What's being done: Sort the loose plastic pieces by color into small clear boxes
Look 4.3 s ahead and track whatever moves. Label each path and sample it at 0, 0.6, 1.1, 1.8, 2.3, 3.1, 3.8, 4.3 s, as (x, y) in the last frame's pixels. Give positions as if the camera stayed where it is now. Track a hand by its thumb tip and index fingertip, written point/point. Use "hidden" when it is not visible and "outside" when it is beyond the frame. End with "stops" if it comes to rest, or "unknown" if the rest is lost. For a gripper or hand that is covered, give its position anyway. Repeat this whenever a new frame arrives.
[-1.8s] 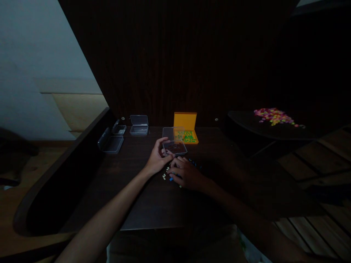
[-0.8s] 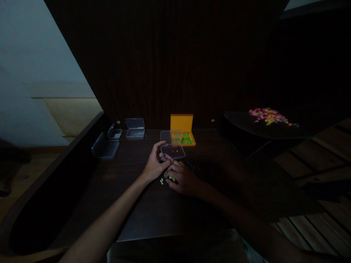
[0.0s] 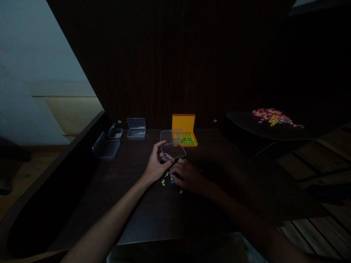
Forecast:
left hand: (174, 160)/(167, 143) (172, 158)/(164, 142) (173, 158)/(164, 142) (175, 161)/(167, 143) (177, 161)/(168, 144) (181, 164)/(172, 146) (179, 163)/(170, 145) (178, 162)/(169, 144)
right hand: (171, 176)/(171, 177) (188, 158)/(188, 158) (187, 159)/(186, 159) (189, 147)/(185, 146) (174, 154)/(172, 155) (177, 159)/(173, 161) (176, 157)/(173, 161) (184, 147)/(182, 150)

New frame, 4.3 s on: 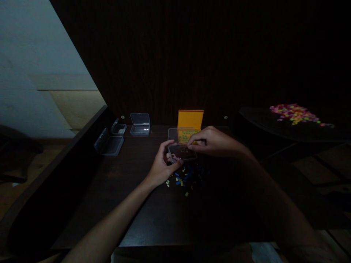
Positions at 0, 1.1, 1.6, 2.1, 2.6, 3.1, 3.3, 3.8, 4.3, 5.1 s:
clear hinged plastic box: (182, 145) (179, 145) (178, 144) (180, 146) (178, 144) (178, 144) (179, 144) (179, 144) (174, 141) (173, 140)
left hand: (184, 163)/(175, 143) (181, 160)/(172, 142) (181, 158)/(170, 142) (183, 161)/(174, 144) (185, 162)/(174, 144) (185, 162)/(174, 143) (185, 163)/(174, 143) (185, 161)/(174, 143) (177, 155)/(168, 138) (176, 155)/(167, 138)
right hand: (191, 147)/(189, 149) (194, 161)/(193, 162) (196, 161)/(195, 162) (192, 153)/(190, 154) (175, 150)/(175, 152) (175, 150)/(176, 153) (178, 150)/(175, 153) (180, 150)/(176, 154) (178, 177)/(178, 180) (173, 183)/(172, 184)

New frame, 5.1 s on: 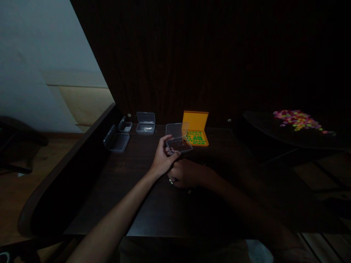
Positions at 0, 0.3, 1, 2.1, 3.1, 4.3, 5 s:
clear hinged plastic box: (178, 140) (181, 141) (187, 145) (186, 145) (190, 146) (177, 139) (180, 140)
left hand: (181, 154)/(173, 137) (182, 155)/(174, 138) (190, 163)/(182, 145) (192, 165)/(184, 144) (191, 163)/(182, 143) (181, 152)/(170, 137) (183, 154)/(173, 138)
right hand: (176, 181)/(175, 181) (185, 181)/(183, 182) (187, 151)/(183, 153) (187, 152)/(180, 156) (197, 143)/(187, 145) (189, 168)/(189, 168) (189, 167)/(189, 169)

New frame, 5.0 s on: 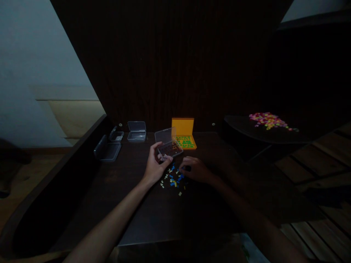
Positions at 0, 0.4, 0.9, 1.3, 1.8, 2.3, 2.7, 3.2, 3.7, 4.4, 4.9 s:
clear hinged plastic box: (168, 145) (173, 149) (176, 151) (180, 154) (179, 152) (177, 149) (178, 150) (179, 150) (178, 149) (169, 147) (170, 148)
left hand: (172, 158)/(162, 144) (177, 163)/(167, 148) (180, 166)/(170, 149) (183, 171)/(175, 153) (181, 168)/(173, 149) (181, 167)/(173, 148) (182, 168)/(174, 150) (183, 169)/(175, 151) (180, 166)/(171, 148) (171, 160)/(163, 145) (171, 160)/(164, 146)
right hand: (180, 170)/(180, 172) (187, 160)/(187, 161) (189, 161)/(189, 160) (186, 163)/(186, 163) (178, 163)/(175, 165) (172, 162)/(170, 164) (178, 156)/(175, 157) (177, 162)/(173, 165) (184, 149)/(179, 151) (188, 158)/(186, 159) (170, 166)/(167, 157)

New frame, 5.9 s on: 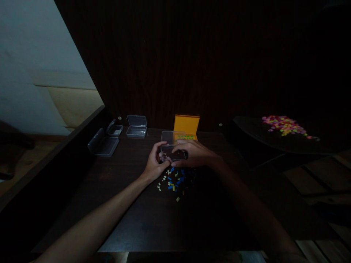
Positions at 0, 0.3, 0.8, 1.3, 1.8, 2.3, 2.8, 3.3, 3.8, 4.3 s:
right hand: (175, 163)/(173, 155) (178, 159)/(171, 155) (179, 170)/(177, 172) (173, 176)/(173, 175) (182, 159)/(182, 161) (177, 156)/(176, 157) (183, 150)/(180, 149) (184, 150)/(179, 149) (180, 155)/(174, 155) (174, 160)/(171, 160)

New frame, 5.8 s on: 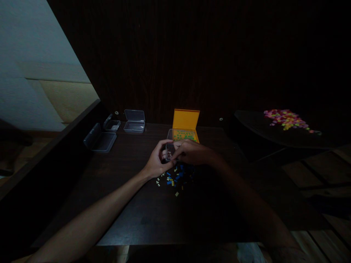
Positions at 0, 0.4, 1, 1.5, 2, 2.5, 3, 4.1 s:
clear hinged plastic box: (177, 144) (176, 142) (168, 138) (170, 139) (176, 143) stops
left hand: (178, 163)/(172, 143) (175, 158)/(169, 141) (169, 151)/(162, 137) (171, 152)/(163, 137) (177, 158)/(169, 141) stops
right hand: (178, 157)/(170, 161) (174, 156)/(168, 157) (169, 170)/(166, 172) (171, 169)/(169, 172) (180, 142)/(174, 143) (175, 154)/(173, 153) (175, 154)/(174, 154) (177, 157)/(174, 158)

